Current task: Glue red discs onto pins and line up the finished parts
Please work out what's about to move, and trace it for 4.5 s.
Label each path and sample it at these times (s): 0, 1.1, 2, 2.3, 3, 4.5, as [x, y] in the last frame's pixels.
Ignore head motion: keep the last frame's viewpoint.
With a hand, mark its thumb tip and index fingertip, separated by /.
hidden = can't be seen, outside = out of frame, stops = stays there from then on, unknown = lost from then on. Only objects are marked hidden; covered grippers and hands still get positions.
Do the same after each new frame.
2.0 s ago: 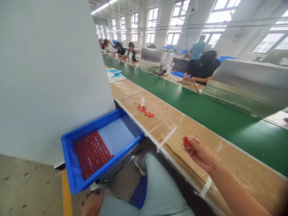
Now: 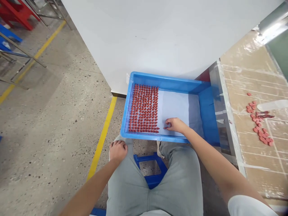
red disc-and-pin assembly: [166, 127] [165, 126] [161, 125] [161, 125] [159, 126] [158, 125]
red disc-and-pin assembly: [169, 125] [168, 124] [164, 124] stops
right hand: [168, 129]/[166, 125] [165, 128]/[164, 127] [162, 126]/[160, 124] [163, 127]/[160, 124] [162, 126]/[158, 125] [165, 122]/[163, 123]

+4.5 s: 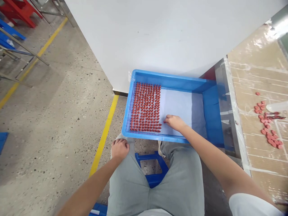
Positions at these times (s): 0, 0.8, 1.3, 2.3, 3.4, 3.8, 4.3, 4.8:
right hand: [167, 122]/[165, 123] [165, 122]/[162, 119] [164, 122]/[160, 119] [164, 123]/[159, 120] [164, 123]/[159, 120] [172, 120]/[170, 116] [183, 145]/[184, 142] [184, 196]/[186, 198]

